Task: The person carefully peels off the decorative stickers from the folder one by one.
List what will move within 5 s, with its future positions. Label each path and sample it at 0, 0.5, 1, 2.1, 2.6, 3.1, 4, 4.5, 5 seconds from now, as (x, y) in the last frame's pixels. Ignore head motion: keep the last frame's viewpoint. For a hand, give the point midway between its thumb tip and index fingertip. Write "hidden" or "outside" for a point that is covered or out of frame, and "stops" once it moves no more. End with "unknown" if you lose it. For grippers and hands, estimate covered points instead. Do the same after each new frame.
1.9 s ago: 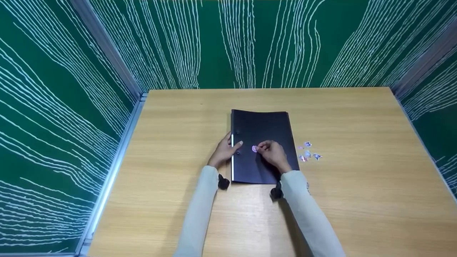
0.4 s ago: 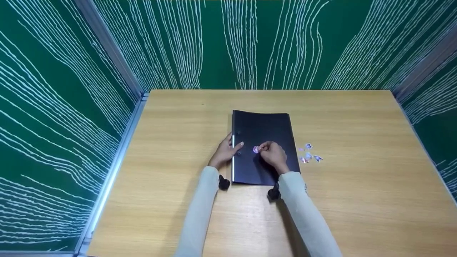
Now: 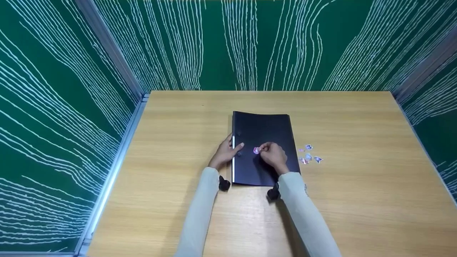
small pink sticker: (256, 150) (256, 150) (262, 146) (261, 147) (262, 147) (263, 146) (271, 143) (281, 141) (291, 140)
right hand: (270, 149) (270, 149) (273, 146) (273, 147) (275, 147) (276, 145) (285, 142) (294, 140) (305, 139)

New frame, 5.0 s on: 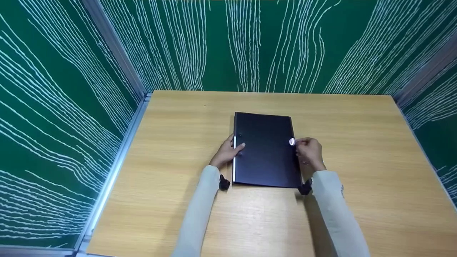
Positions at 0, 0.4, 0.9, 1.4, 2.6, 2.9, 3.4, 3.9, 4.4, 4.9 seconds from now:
small pink sticker: (292, 141) (302, 142) (312, 145) (317, 146) (319, 150) stops
right hand: (306, 141) (316, 142) (326, 146) (330, 148) (332, 151) stops

